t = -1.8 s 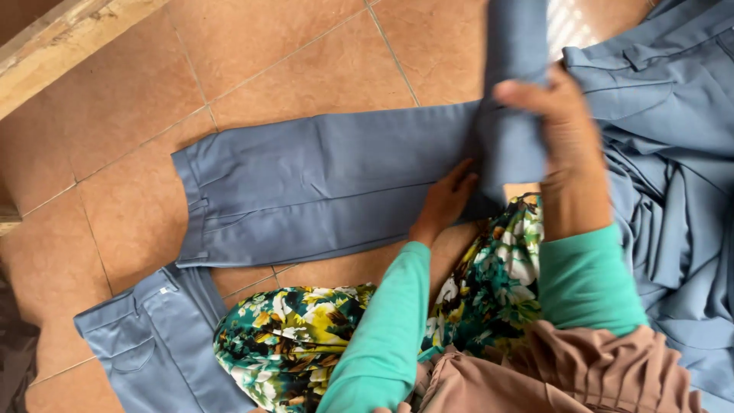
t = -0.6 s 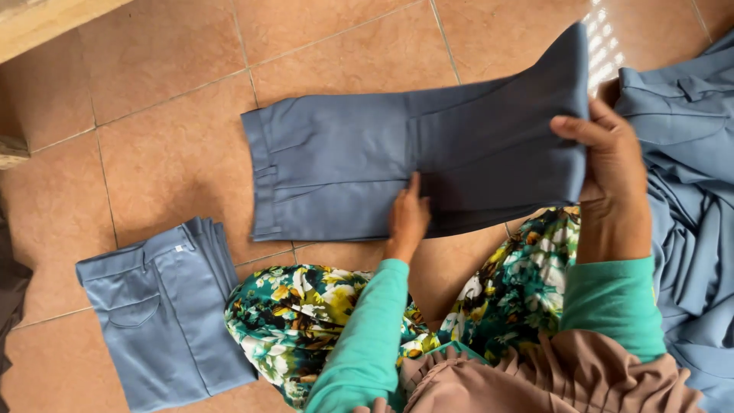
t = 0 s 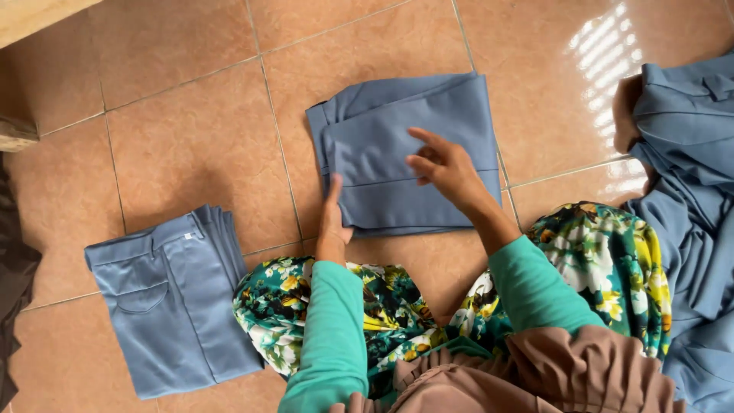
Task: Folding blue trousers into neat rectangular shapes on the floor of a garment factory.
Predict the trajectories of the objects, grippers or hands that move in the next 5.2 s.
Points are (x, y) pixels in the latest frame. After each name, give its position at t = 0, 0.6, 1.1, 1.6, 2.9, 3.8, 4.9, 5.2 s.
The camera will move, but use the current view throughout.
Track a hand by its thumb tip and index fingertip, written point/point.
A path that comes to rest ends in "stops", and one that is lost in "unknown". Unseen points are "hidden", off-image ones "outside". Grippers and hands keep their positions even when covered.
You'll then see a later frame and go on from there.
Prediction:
blue trousers: (407, 155) (412, 159) (396, 166) (392, 155) (412, 162) (149, 283) (192, 291) (192, 291)
left hand: (335, 174)/(344, 178) (359, 211)/(327, 206) (355, 213)/(351, 204) (415, 155)/(412, 137) (375, 222)/(352, 234) (160, 374)/(160, 364) (218, 299)/(185, 302) (219, 273)/(187, 274)
right hand: (409, 162)/(412, 134) (445, 195)/(452, 162) (448, 230)/(434, 186) (441, 211)/(440, 203) (476, 127)/(515, 109) (203, 219)/(205, 183) (226, 252)/(199, 228) (231, 236)/(212, 209)

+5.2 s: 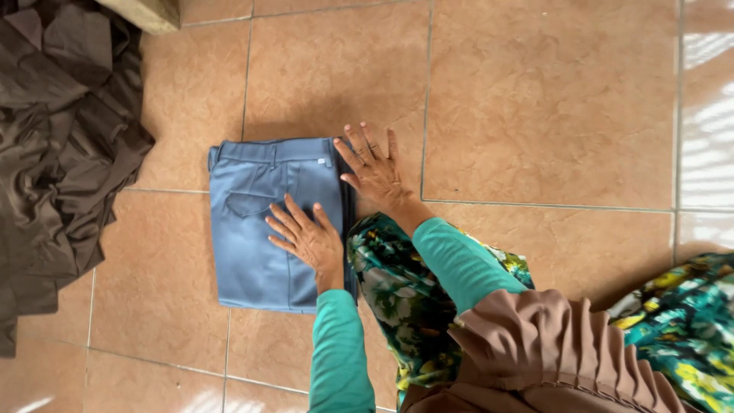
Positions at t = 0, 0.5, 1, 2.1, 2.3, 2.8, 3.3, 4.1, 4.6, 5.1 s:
left hand: (316, 205)/(286, 196) (402, 156)/(377, 142) (517, 163)/(496, 144) outside outside outside outside outside outside (623, 120)/(594, 109)
right hand: (340, 173)/(335, 139) (445, 153)/(454, 117) (570, 166)/(600, 134) outside outside outside outside outside outside outside

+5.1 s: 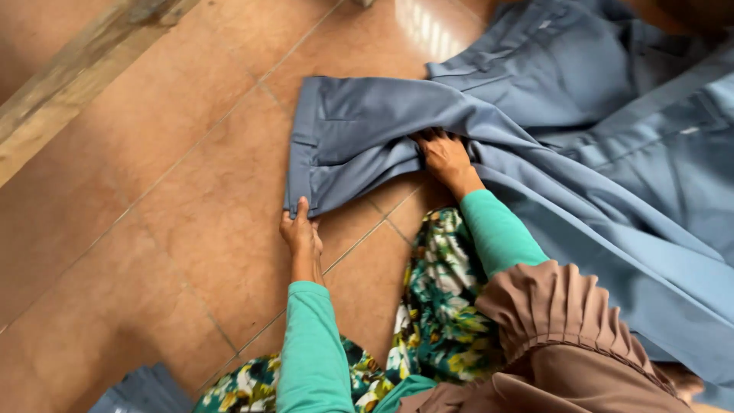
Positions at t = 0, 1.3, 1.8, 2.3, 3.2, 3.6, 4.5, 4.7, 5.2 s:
blue trousers: (493, 155) (303, 237) (297, 239) (297, 239) (306, 234) (216, 214) (271, 246) (274, 244) (315, 213)
left hand: (301, 195)/(286, 198) (169, 333)/(172, 332) (295, 291)/(284, 272) (271, 290)/(269, 272) (305, 248)/(316, 247) (116, 247)/(137, 226) (295, 267)/(300, 267) (300, 255)/(290, 244) (386, 214)/(374, 193)
right hand: (427, 149)/(407, 138) (353, 267)/(317, 246) (382, 201)/(359, 199) (408, 188)/(408, 184) (425, 213)/(416, 194) (378, 113)/(369, 105) (428, 187)/(453, 168) (428, 181)/(442, 169) (442, 86)/(431, 54)

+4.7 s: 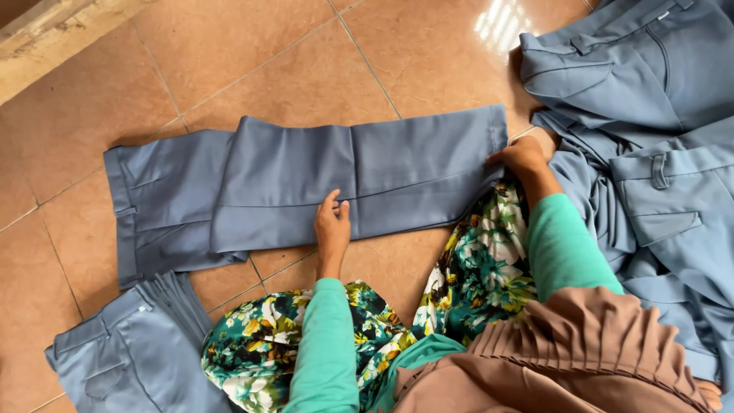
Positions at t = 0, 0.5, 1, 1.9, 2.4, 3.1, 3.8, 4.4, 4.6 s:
blue trousers: (315, 189) (385, 163) (315, 173) (334, 176) (388, 160) (369, 185) (362, 169) (373, 181) (366, 202)
left hand: (346, 205)/(338, 191) (444, 186)/(437, 161) (321, 180)/(333, 167) (356, 217)/(347, 194) (321, 184)/(353, 183) (335, 239)/(296, 234) (363, 170)/(359, 156) (358, 248)/(350, 250) (336, 261)/(321, 253)
right hand: (489, 164)/(505, 156) (602, 49)/(595, 13) (346, 141)/(352, 104) (470, 138)/(470, 109) (353, 171)/(360, 121) (409, 262)/(404, 202) (405, 233)/(404, 227) (414, 207)/(420, 209) (441, 163)/(442, 163)

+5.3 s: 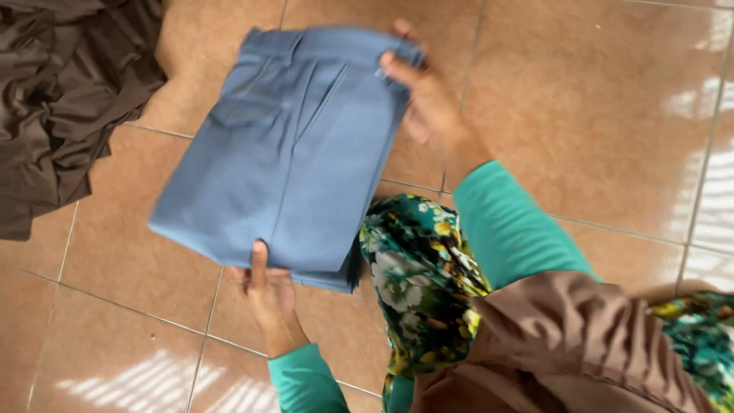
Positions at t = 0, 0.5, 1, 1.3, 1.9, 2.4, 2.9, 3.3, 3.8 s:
blue trousers: (292, 155) (288, 192) (290, 193) (290, 193) (290, 193) hidden hidden hidden hidden
left hand: (263, 248)/(242, 232) (281, 256)/(251, 268) (311, 198)/(268, 183) (371, 165)/(334, 141) (587, 186)/(587, 147) outside outside outside outside
right hand: (388, 68)/(399, 30) (343, 133)/(352, 104) (372, 132)/(378, 101) (423, 132)/(435, 101) (645, 188)/(676, 170) outside outside outside outside

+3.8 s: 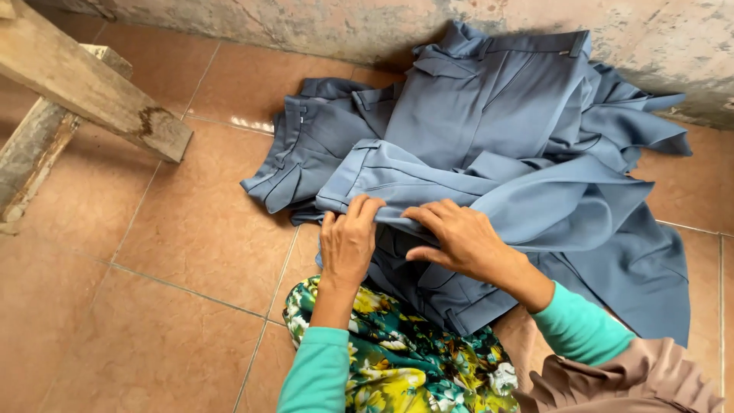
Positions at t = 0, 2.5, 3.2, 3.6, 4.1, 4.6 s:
blue trousers: (493, 206) (492, 213) (476, 206) (411, 217) (416, 202) (344, 221)
left hand: (374, 216)/(384, 201) (432, 394)/(448, 388) (338, 212)/(337, 217) (237, 237)/(246, 232) (250, 259)/(247, 266) (203, 363)/(209, 362)
right hand: (412, 244)/(411, 210) (405, 219)/(398, 208) (396, 233)/(382, 207) (403, 254)/(388, 228) (388, 236)/(377, 228) (282, 268)/(262, 260)

